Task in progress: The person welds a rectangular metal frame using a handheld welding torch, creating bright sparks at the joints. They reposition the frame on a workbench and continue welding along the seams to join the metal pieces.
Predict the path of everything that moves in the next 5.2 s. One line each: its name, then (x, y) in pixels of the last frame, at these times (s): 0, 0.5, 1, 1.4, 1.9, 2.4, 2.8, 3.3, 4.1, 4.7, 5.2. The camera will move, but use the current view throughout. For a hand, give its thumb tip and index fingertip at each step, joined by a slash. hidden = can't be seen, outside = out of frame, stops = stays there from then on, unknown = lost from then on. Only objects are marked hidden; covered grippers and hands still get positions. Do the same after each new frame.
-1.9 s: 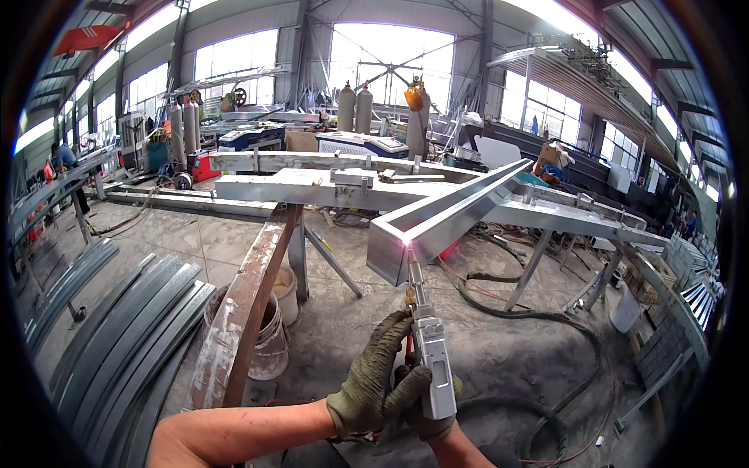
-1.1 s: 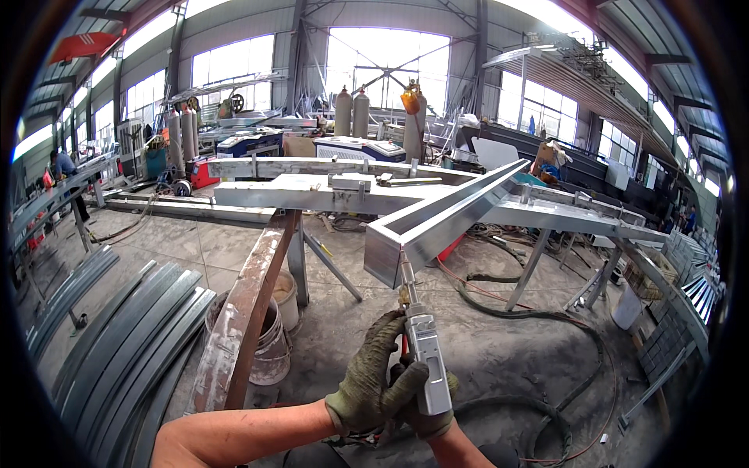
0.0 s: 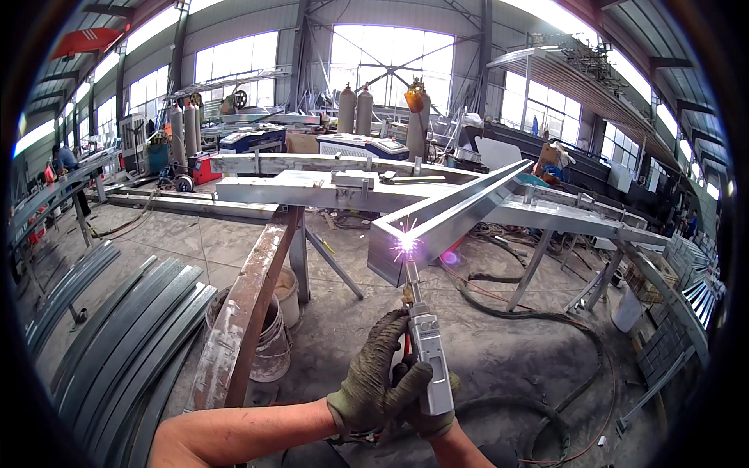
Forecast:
silver handheld welding torch: (427, 345) (428, 346) (428, 346) (427, 348) (426, 349) (425, 351) (425, 352) (425, 354) (424, 358) stops
left hand: (425, 371)/(407, 314) (426, 371)/(407, 315) (426, 372)/(407, 316) (427, 373)/(408, 318) (427, 374)/(406, 320) (426, 376)/(406, 324) (425, 377)/(404, 326) (425, 377)/(405, 328) (425, 380)/(407, 330) stops
right hand: (392, 377)/(402, 362) (395, 379)/(404, 362) (392, 381)/(401, 364) (396, 380)/(403, 365) (395, 383)/(403, 367) (394, 385)/(402, 371) (394, 385)/(402, 374) (395, 388)/(402, 375) (394, 392)/(402, 380) (394, 394)/(402, 384) (395, 395)/(401, 388)

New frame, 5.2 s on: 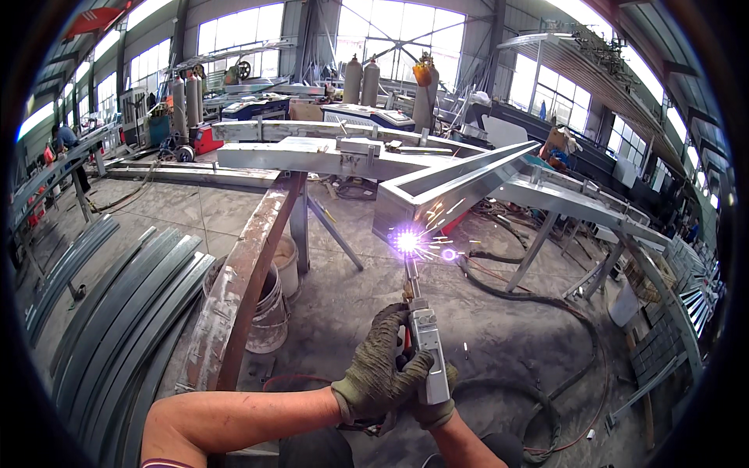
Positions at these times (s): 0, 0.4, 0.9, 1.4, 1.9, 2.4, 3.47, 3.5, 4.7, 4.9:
silver handheld welding torch: (426, 336) (425, 338) (424, 339) (419, 338) (409, 337) (410, 340) (461, 318) (466, 319) (451, 310) (441, 310)
left hand: (428, 358)/(410, 306) (427, 358)/(409, 309) (425, 360)/(408, 311) (422, 354)/(404, 312) (408, 347)/(393, 321) (409, 353)/(396, 322) (409, 240)/(397, 223) (416, 210)/(397, 192) (432, 321)/(417, 273) (440, 328)/(421, 275)
right hand: (395, 370)/(402, 363) (394, 372)/(402, 363) (393, 375)/(400, 367) (393, 373)/(398, 366) (385, 368)/(386, 355) (387, 370)/(385, 358) (439, 349)/(443, 342) (441, 348)/(446, 342) (419, 339)/(423, 332) (406, 339)/(415, 337)

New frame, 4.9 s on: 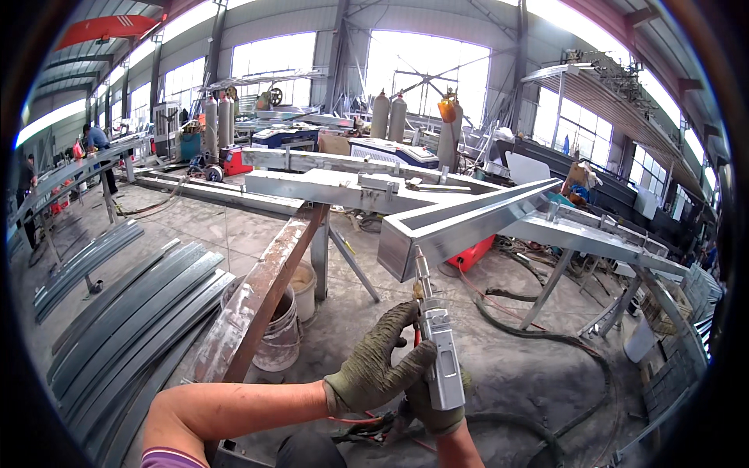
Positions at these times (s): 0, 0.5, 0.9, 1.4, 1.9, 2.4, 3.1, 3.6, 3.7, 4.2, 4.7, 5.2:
silver handheld welding torch: (438, 339) (432, 337) (429, 336) (427, 336) (428, 337) (445, 350) (503, 334) (521, 336) (527, 335) (530, 333) (539, 338) (541, 339)
long rectangular metal frame: (473, 221) (473, 221) (473, 221) (473, 221) (473, 221) (473, 221) (478, 215) (496, 212) (497, 217) (493, 227) (494, 231) (495, 212)
left hand: (432, 356)/(420, 305) (428, 350)/(411, 301) (427, 346)/(415, 302) (424, 344)/(414, 303) (426, 347)/(414, 303) (434, 363)/(421, 315) (429, 249)/(405, 218) (437, 249)/(434, 233) (434, 238)/(429, 223) (445, 269)/(448, 246) (482, 256)/(438, 237) (452, 252)/(421, 201)
right hand: (403, 365)/(413, 365) (398, 361)/(401, 350) (394, 361)/(401, 352) (391, 364)/(403, 351) (391, 363)/(398, 357) (409, 373)/(412, 370) (473, 355)/(477, 350) (490, 352)/(495, 349) (497, 351)/(502, 348) (501, 348)/(505, 346) (509, 352)/(512, 351) (515, 350)/(518, 349)

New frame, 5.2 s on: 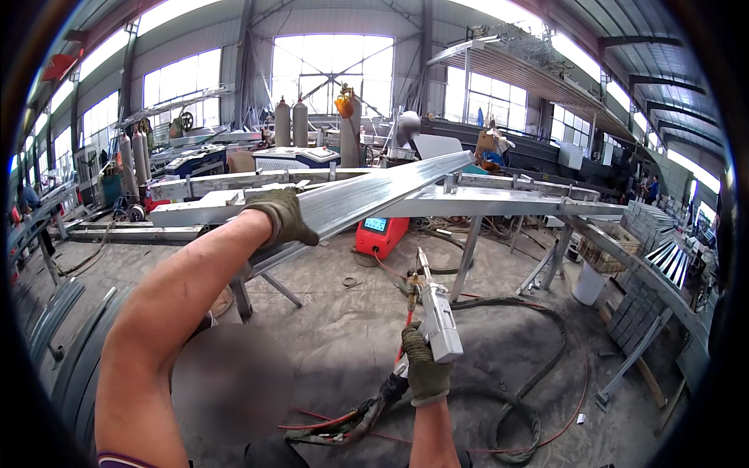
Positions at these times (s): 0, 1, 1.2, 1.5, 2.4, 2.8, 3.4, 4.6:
silver handheld welding torch: (435, 314) (435, 316) (411, 329) (354, 367) (341, 383) stops
long rectangular metal frame: (357, 199) (342, 228) stops
left hand: (318, 247)/(287, 206) (306, 197)/(308, 191) (252, 288)/(250, 267) (319, 426)/(308, 358) (317, 448)/(311, 371) (318, 445)/(312, 370) stops
right hand: (408, 330)/(412, 327) (402, 338)/(405, 330) (373, 358)/(377, 348) (331, 396)/(332, 383) (324, 409)/(324, 401) stops

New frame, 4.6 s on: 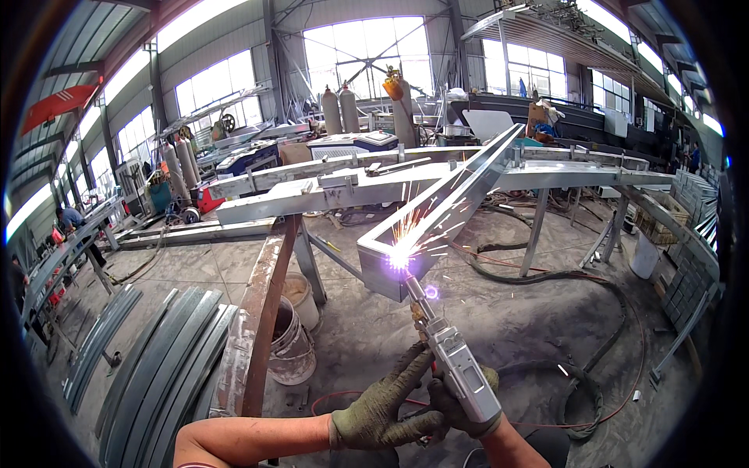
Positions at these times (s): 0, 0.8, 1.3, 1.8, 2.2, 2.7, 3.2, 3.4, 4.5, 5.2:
silver handheld welding torch: (453, 357) (454, 360) (454, 361) (455, 363) (456, 364) (455, 365) (456, 367) (456, 368) (455, 372) (454, 374)
right hand: (432, 386)/(434, 378) (436, 387)/(436, 377) (438, 388)/(436, 383) (440, 391)/(438, 383) (437, 395)/(435, 382) (439, 393)/(437, 383) (438, 396)/(438, 385) (438, 396)/(438, 386) (438, 401)/(438, 390) (433, 412)/(436, 395)

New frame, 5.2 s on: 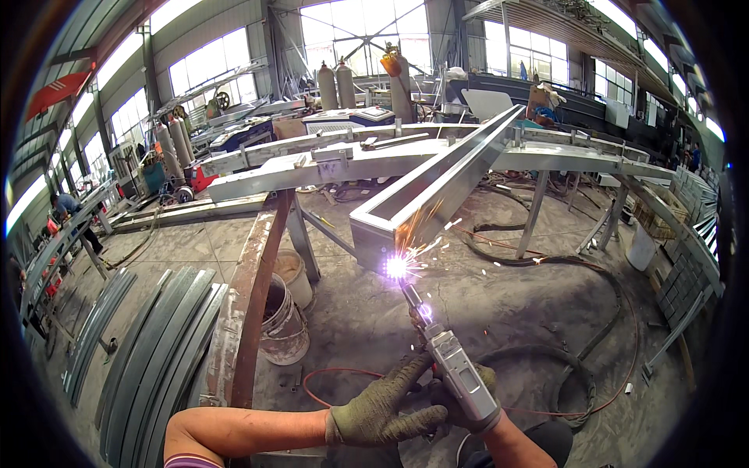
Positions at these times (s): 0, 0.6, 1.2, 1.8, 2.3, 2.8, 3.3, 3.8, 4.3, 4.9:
silver handheld welding torch: (451, 359) (451, 362) (450, 364) (447, 366) (475, 342) (473, 329) (462, 326) (460, 324) (455, 323) (448, 324)
left hand: (442, 417)/(437, 348) (441, 419)/(438, 348) (444, 422)/(439, 350) (444, 420)/(439, 352) (427, 418)/(420, 353) (443, 405)/(441, 315) (437, 398)/(436, 322) (442, 400)/(438, 322) (441, 398)/(437, 319) (396, 379)/(415, 334)
right hand: (428, 398)/(431, 380) (426, 401)/(431, 377) (427, 400)/(430, 383) (422, 403)/(430, 379) (447, 375)/(449, 364) (446, 364)/(449, 357) (441, 362)/(445, 343) (438, 361)/(443, 350) (437, 361)/(435, 351) (439, 360)/(442, 356)

